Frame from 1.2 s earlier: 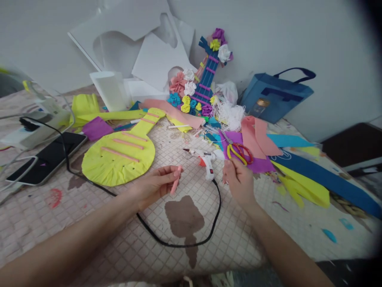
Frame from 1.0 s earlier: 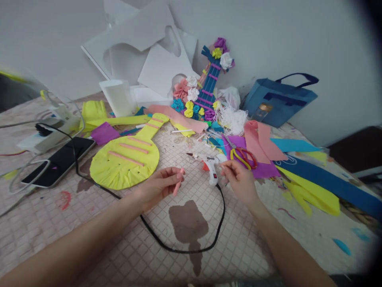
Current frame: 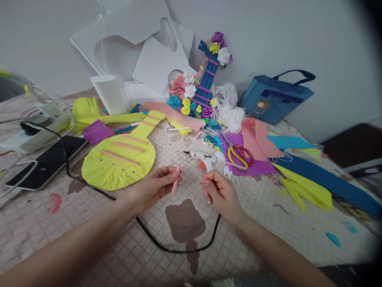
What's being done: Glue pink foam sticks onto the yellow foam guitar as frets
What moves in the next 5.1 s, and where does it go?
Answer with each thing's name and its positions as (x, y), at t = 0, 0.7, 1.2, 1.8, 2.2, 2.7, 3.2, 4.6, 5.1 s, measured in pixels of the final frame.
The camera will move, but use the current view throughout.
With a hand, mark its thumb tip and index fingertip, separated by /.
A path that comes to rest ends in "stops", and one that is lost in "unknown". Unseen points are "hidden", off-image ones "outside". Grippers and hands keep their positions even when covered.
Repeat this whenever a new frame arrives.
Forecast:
pink foam stick: (176, 180) (179, 184) (174, 174) (170, 170) stops
white hot glue gun: (205, 159) (205, 159) (207, 160) (213, 158) (211, 167) (210, 169) (211, 168) (208, 174) (214, 168)
left hand: (180, 174)/(180, 177) (183, 177)/(183, 179) (178, 172)/(175, 172) (173, 168)/(173, 169) (174, 169)/(173, 170) (173, 167)/(173, 169) (173, 169)/(172, 172) (171, 164)/(170, 167) (173, 167)/(172, 169)
right hand: (204, 182)/(201, 187) (213, 169)/(214, 181) (206, 167)/(214, 170) (211, 173)/(211, 175) (210, 176)/(209, 185) (209, 180)/(208, 185) (209, 179)/(212, 189) (205, 187)/(203, 191) (209, 180)/(212, 191)

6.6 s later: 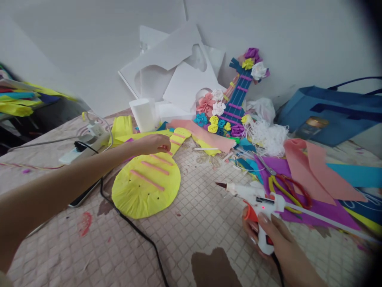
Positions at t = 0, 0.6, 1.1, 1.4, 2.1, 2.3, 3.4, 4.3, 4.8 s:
left hand: (167, 150)/(168, 153) (168, 151)/(168, 153) (167, 152)/(167, 153) (166, 152)/(168, 154) (163, 143)/(164, 147) (163, 150)/(167, 150) (167, 177)/(173, 165) (163, 174)/(169, 169) (164, 176)/(170, 167)

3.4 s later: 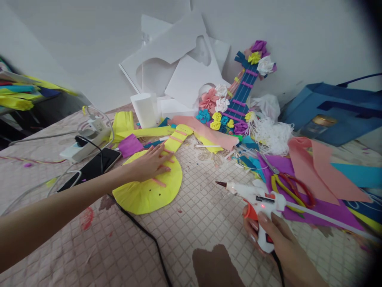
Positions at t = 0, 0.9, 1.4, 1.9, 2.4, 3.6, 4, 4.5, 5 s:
white hot glue gun: (258, 201) (261, 205) (265, 207) (278, 209) (300, 223) (291, 233) (281, 223) (270, 215) (271, 216)
white foam stick: (208, 146) (208, 146) (208, 146) (208, 146) hidden (206, 163) (170, 134) (179, 146) (177, 146)
left hand: (168, 174)/(174, 162) (165, 171)/(170, 165) (166, 173)/(171, 164) (176, 154)/(178, 143) (206, 146)/(206, 148) (204, 159)/(203, 163) (176, 130)/(177, 134) (173, 140)/(176, 143) (170, 143)/(172, 144)
right hand: (255, 211)/(253, 228) (256, 213)/(251, 228) (255, 212)/(253, 228) (259, 207)/(257, 223) (267, 213)/(261, 226) (260, 224)/(261, 235) (261, 224)/(264, 237) (258, 223)/(259, 235) (258, 223)/(259, 235)

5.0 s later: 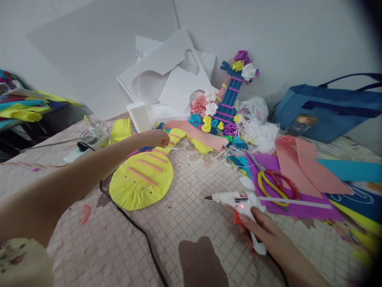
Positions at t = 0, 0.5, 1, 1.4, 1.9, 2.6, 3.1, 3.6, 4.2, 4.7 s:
white hot glue gun: (239, 203) (239, 203) (239, 204) (238, 203) (240, 203) (206, 157) (202, 157) stops
yellow and red scissors: (274, 183) (274, 183) (274, 183) (274, 183) (274, 183) (274, 183) (274, 183) (267, 181) (268, 179) (315, 249)
white foam stick: (170, 148) (168, 149) (171, 147) (174, 145) (179, 142) (186, 190) (193, 209) (197, 212) (207, 212) (205, 211)
left hand: (163, 146)/(166, 147) (161, 144)/(163, 147) (157, 143)/(158, 146) (157, 143)/(159, 146) (174, 148)/(173, 149) (187, 198)/(183, 196) (195, 217)/(191, 212) (200, 220)/(195, 215) (209, 220)/(204, 216) (208, 219)/(201, 214)
right hand: (239, 215)/(242, 227) (238, 215)/(244, 228) (238, 216)/(242, 228) (238, 216)/(243, 229) (240, 210)/(239, 216) (205, 166)/(204, 160) (204, 169)/(206, 158) (264, 183)/(264, 188) (266, 180)/(280, 182) (298, 259)/(292, 227)

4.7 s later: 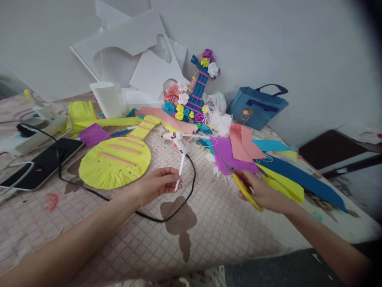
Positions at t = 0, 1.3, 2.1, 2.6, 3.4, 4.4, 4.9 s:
yellow and red scissors: (244, 187) (218, 202) (218, 202) (225, 201) hidden hidden (244, 178)
white foam stick: (180, 173) (179, 176) (178, 177) (174, 172) (150, 132) hidden hidden
left hand: (182, 178)/(177, 177) (179, 183)/(184, 170) (180, 187)/(187, 175) (174, 182)/(178, 171) (146, 133)/(147, 131) (140, 131)/(140, 133) (153, 159)/(154, 163)
right hand: (235, 192)/(233, 177) (211, 212)/(219, 208) (212, 211)/(219, 207) (217, 207)/(222, 205) unknown

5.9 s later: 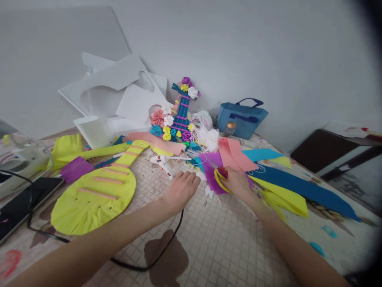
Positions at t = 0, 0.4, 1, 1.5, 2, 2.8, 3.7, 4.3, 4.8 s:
white foam stick: hidden (188, 187) (184, 193) hidden hidden (135, 201) (148, 207) (158, 210) (156, 213)
thin white foam offcut: hidden hidden (203, 188) (202, 184) (208, 190) (193, 193) hidden hidden hidden
small pink paper strip: hidden hidden hidden hidden hidden (167, 222) (157, 216) (155, 217) (158, 208)
left hand: (192, 186)/(196, 187) (182, 195)/(185, 192) (182, 202)/(179, 199) (125, 143)/(119, 145) unknown
right hand: (218, 175)/(224, 174) (213, 175)/(215, 174) (197, 183)/(199, 183) (204, 185)/(202, 186) (202, 188)/(204, 200) (193, 194)/(193, 198) (161, 211)/(158, 199) (168, 210)/(164, 213) (167, 213)/(164, 214)

